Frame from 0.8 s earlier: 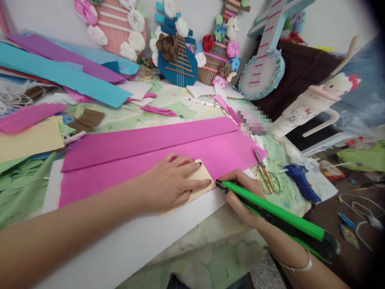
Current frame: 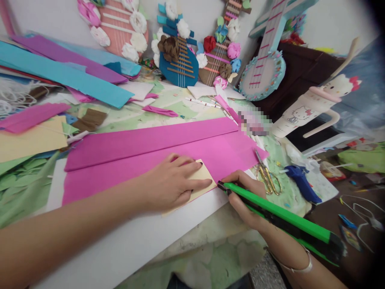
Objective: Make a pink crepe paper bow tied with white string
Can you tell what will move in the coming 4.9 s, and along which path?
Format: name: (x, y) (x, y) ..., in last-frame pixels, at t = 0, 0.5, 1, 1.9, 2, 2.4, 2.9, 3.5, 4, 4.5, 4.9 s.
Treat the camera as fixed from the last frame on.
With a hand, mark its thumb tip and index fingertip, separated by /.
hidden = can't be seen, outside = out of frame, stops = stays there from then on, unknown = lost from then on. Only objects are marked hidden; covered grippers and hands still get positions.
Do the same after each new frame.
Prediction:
green utility knife: (278, 220) (278, 220) (272, 197) (259, 191) (258, 189) (259, 186) (259, 187) (260, 187) (258, 188) stops
pale yellow rectangular card: (191, 185) (191, 185) (193, 191) (166, 147) (168, 153) (162, 160) stops
left hand: (195, 190)/(213, 184) (195, 190)/(213, 184) (191, 204)/(211, 184) (169, 162)/(182, 154) (175, 167)/(183, 157) (194, 207)/(197, 193) (198, 196)/(198, 192) (187, 183)/(186, 188) (191, 187)/(188, 191) stops
right hand: (231, 193)/(225, 187) (232, 194)/(225, 188) (232, 174)/(230, 167) (232, 170)/(231, 163) (232, 168)/(233, 161) (235, 164)/(235, 158) stops

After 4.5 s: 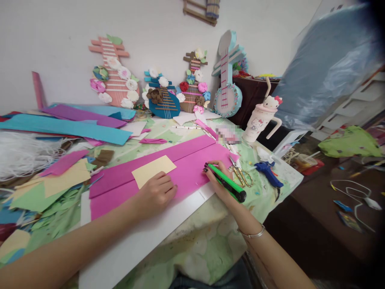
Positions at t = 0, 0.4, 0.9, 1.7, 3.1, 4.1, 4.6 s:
green utility knife: (225, 181) (225, 182) (225, 182) (225, 182) (212, 193) stops
left hand: (177, 188)/(176, 194) (177, 189)/(176, 194) (177, 189)/(176, 194) (177, 190)/(177, 195) (172, 186)/(177, 186) (171, 185)/(168, 194) (171, 186)/(168, 194)
right hand: (207, 168)/(208, 164) (207, 168)/(208, 164) (207, 168)/(208, 164) (207, 169)/(209, 164) (201, 178)/(198, 172) stops

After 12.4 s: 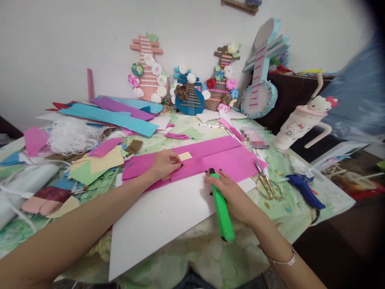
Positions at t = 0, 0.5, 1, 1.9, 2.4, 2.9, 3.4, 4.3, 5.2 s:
green utility knife: (221, 207) (215, 203) (215, 203) (215, 201) (215, 200) (228, 184) (225, 187) (218, 197) (213, 201)
left hand: (182, 163)/(180, 164) (178, 161)/(178, 154) (168, 151)/(172, 151) (161, 191)/(171, 186) (178, 192)/(181, 183) (180, 162)/(170, 154) (187, 166)/(182, 156) (176, 164)/(178, 160) (170, 161)/(176, 157)
right hand: (221, 192)/(205, 182) (214, 191)/(199, 182) (213, 191)/(198, 182) (215, 191)/(199, 180) (216, 191)/(200, 180) (223, 178)/(222, 168) (224, 181)/(220, 170) (221, 189)/(209, 176) (219, 191)/(204, 184)

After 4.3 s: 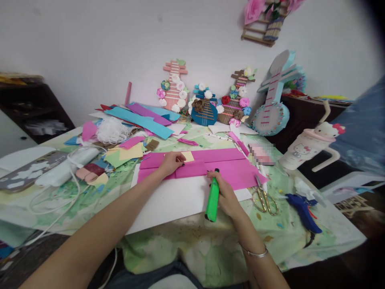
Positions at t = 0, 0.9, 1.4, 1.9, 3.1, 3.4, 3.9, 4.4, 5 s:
left hand: (182, 164)/(185, 161) (178, 161)/(184, 158) (197, 189)/(197, 176) (193, 193)/(190, 184) (192, 165)/(189, 161) (192, 164)/(190, 164) (192, 163)/(189, 163) (190, 163)/(193, 164) (193, 180)/(196, 179)
right hand: (217, 191)/(208, 178) (215, 193)/(203, 184) (214, 192)/(202, 184) (216, 192)/(203, 183) (216, 193)/(203, 183) (219, 189)/(212, 177) (217, 192)/(207, 180) (216, 192)/(203, 184) (216, 192)/(203, 183)

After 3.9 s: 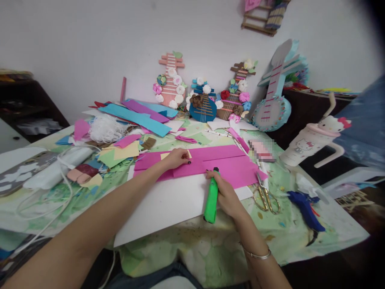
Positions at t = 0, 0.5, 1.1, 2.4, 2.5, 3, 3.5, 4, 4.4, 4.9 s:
left hand: (190, 161)/(188, 161) (188, 162)/(191, 162) (192, 179)/(195, 178) (185, 174)/(192, 176) unknown
right hand: (217, 191)/(207, 179) (216, 192)/(202, 183) (216, 191)/(202, 182) (216, 191)/(204, 181) (218, 190)/(207, 178) (219, 187)/(212, 174) (218, 190)/(209, 178) stops

